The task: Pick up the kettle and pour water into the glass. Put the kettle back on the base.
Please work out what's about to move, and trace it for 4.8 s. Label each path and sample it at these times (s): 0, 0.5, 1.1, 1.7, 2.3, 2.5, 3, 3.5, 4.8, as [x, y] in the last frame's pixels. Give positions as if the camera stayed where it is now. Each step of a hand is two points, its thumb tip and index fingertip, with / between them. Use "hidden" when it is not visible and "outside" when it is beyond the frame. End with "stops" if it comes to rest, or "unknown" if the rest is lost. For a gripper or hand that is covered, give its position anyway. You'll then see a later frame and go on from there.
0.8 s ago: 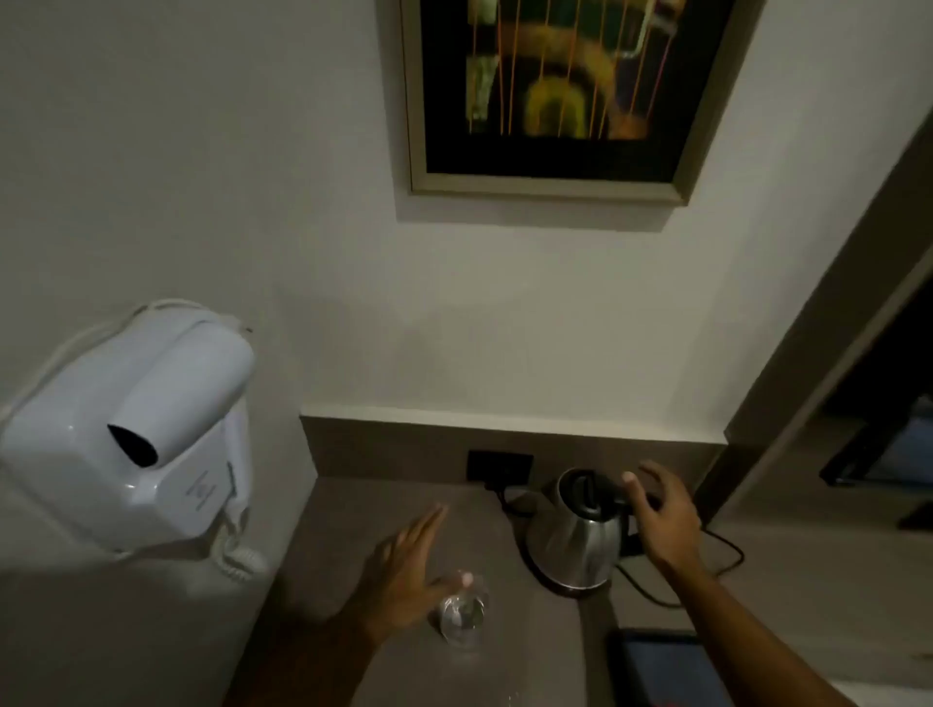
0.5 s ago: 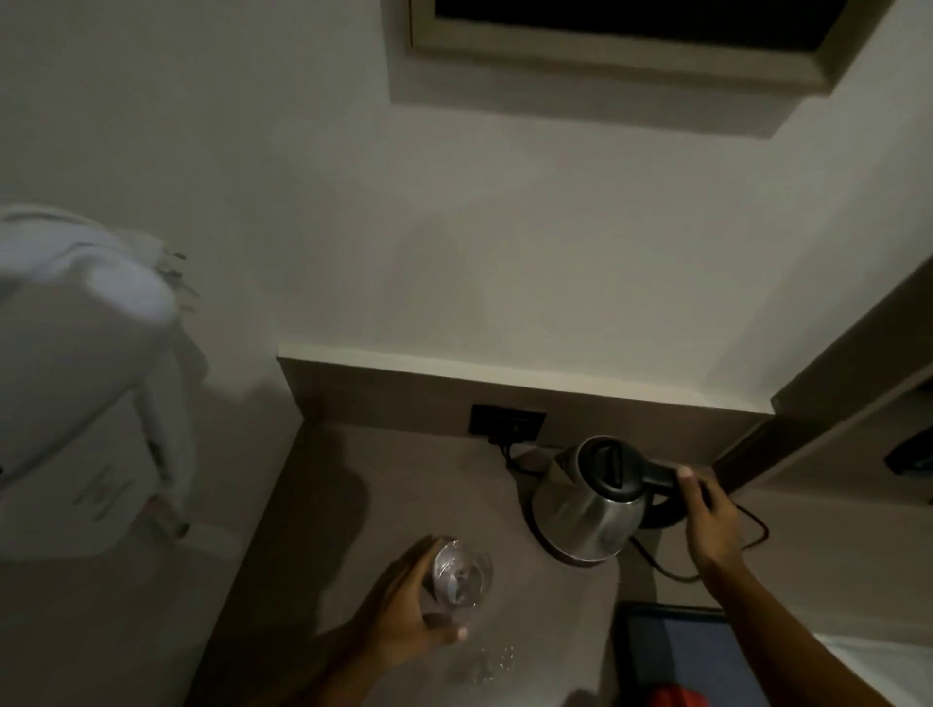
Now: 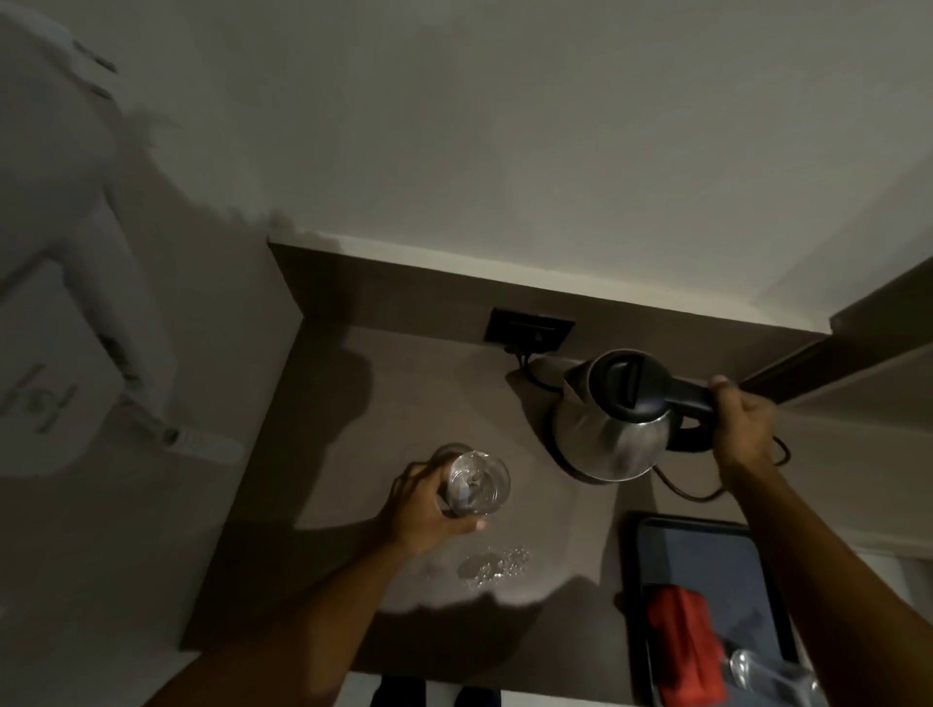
steel electric kettle with black lid and handle: [618, 417] [596, 465] [590, 459] [612, 458] [621, 460] [619, 459] [610, 463] [605, 466] [624, 421]
right hand: [715, 376]/[698, 408] [623, 399]/[642, 444] [587, 398]/[630, 439] [596, 385]/[655, 422] [591, 379]/[657, 418] [586, 376]/[649, 417] [581, 387]/[636, 426] [690, 399]/[676, 439] [751, 382]/[710, 395]

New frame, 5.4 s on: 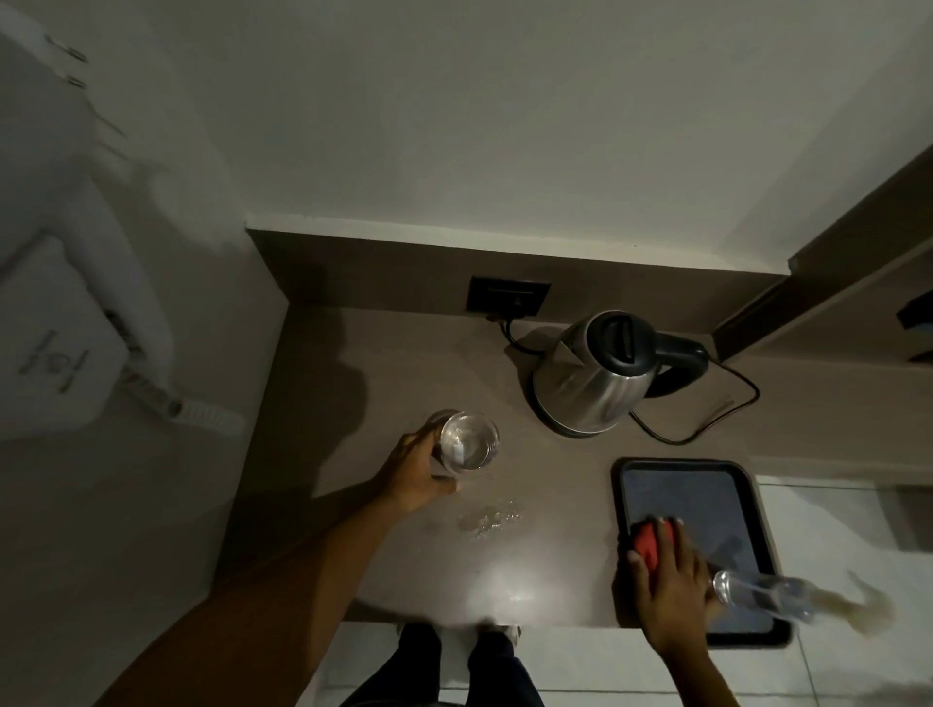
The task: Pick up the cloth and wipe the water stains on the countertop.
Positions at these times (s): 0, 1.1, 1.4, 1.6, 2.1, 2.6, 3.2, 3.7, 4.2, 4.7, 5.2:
red cloth: [655, 548] [400, 532] [534, 477] [507, 485] [508, 484] [428, 526] [505, 491] [507, 523] [413, 557] [488, 517] [563, 538]
left hand: [458, 489]/[453, 422] [359, 515]/[358, 470] [362, 514]/[360, 470] [361, 515]/[360, 469] [360, 516]/[359, 472] [359, 518]/[359, 473] [361, 514]/[359, 474] [355, 510]/[360, 473] [361, 514]/[361, 474] stops
right hand: [635, 553]/[660, 524] [381, 582]/[397, 524] [528, 497]/[540, 466] [497, 507]/[514, 474] [506, 505]/[514, 472] [426, 566]/[423, 520] [496, 513]/[511, 481] [510, 539]/[499, 522] [413, 601]/[410, 547] [475, 542]/[503, 507] [559, 537]/[570, 520]

